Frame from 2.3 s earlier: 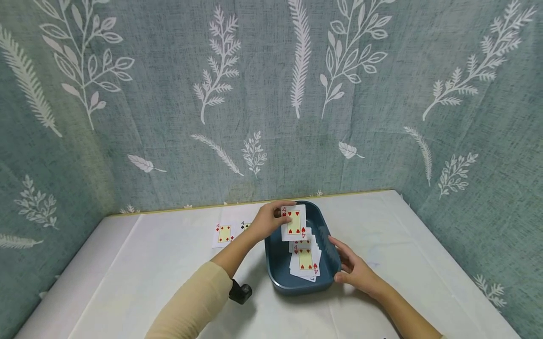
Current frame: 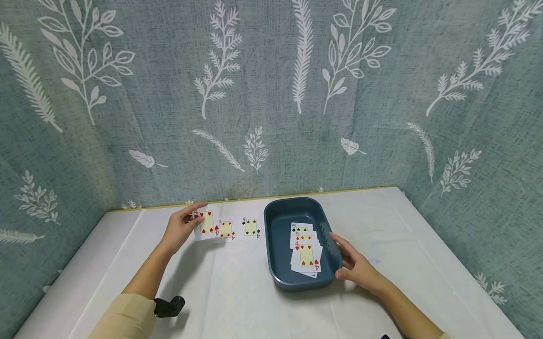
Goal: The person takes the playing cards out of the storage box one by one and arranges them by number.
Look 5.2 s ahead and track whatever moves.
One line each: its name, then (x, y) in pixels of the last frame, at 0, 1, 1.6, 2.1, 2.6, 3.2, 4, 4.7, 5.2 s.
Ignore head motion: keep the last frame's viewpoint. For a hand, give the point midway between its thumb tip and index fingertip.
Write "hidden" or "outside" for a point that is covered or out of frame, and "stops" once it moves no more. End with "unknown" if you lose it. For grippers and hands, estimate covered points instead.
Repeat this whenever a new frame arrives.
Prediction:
four of hearts card: (206, 222) (198, 231) stops
left hand: (200, 210) (193, 218) (195, 222) (192, 222) (196, 217) (215, 213) (242, 216) (273, 225) (295, 231)

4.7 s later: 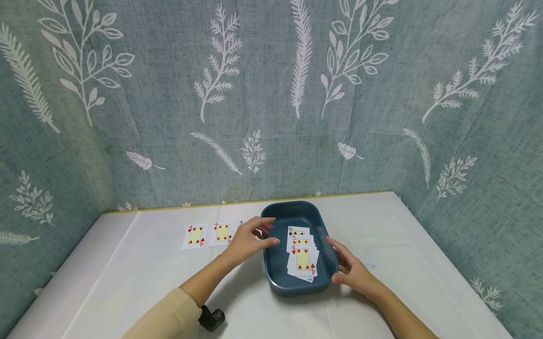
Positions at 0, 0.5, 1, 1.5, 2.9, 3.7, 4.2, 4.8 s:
four of hearts card: (304, 260) (304, 260) (304, 260) (304, 259) (305, 240) (281, 218) (251, 208) (216, 207)
left hand: (270, 229) (292, 234) (297, 239) (296, 247) (297, 228) (271, 207) (241, 197) (206, 195)

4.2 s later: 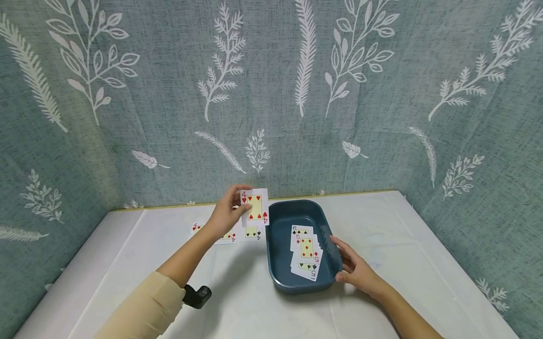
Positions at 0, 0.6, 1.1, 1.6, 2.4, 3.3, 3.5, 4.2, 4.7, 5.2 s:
four of hearts card: (255, 207) (220, 205) (196, 208) (176, 210) (169, 230) (173, 234) stops
left hand: (245, 196) (210, 194) (187, 196) (167, 198) (162, 219) (165, 225) (165, 225) (166, 226) (168, 226) (170, 221)

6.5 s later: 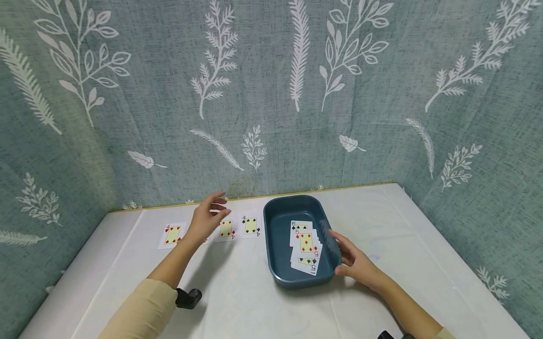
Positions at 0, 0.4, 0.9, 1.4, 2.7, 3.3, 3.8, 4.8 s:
five of diamonds card: (306, 243) (306, 243) (306, 243) (306, 243) (307, 241) (309, 240) (294, 234) (256, 250)
left hand: (222, 201) (243, 204) (272, 212) (293, 217) (299, 236) (301, 228) (287, 221) (248, 235)

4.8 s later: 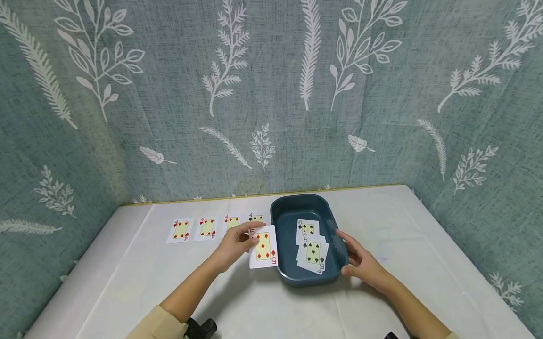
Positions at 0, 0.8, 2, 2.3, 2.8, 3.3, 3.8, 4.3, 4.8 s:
five of diamonds card: (263, 247) (256, 258) stops
left hand: (255, 232) (250, 245) (250, 245) (249, 242) (256, 220) (284, 217) (308, 228) (313, 247) (310, 250)

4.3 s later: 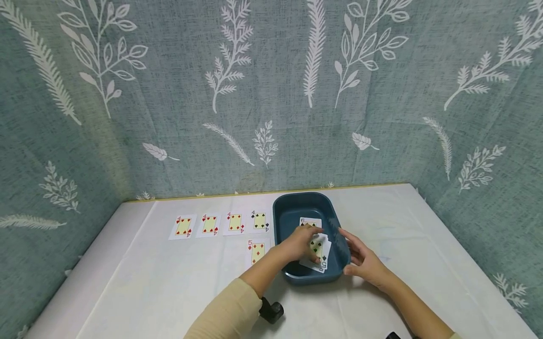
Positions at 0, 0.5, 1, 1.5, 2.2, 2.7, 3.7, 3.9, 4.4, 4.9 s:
five of spades card: (316, 250) (316, 250) (316, 249) (315, 236) (297, 229) (260, 228) (230, 247) (229, 247) (229, 252) (229, 253)
left hand: (315, 246) (312, 249) (311, 249) (312, 227) (289, 217) (253, 218) (227, 235) (226, 236) (225, 243) (223, 244)

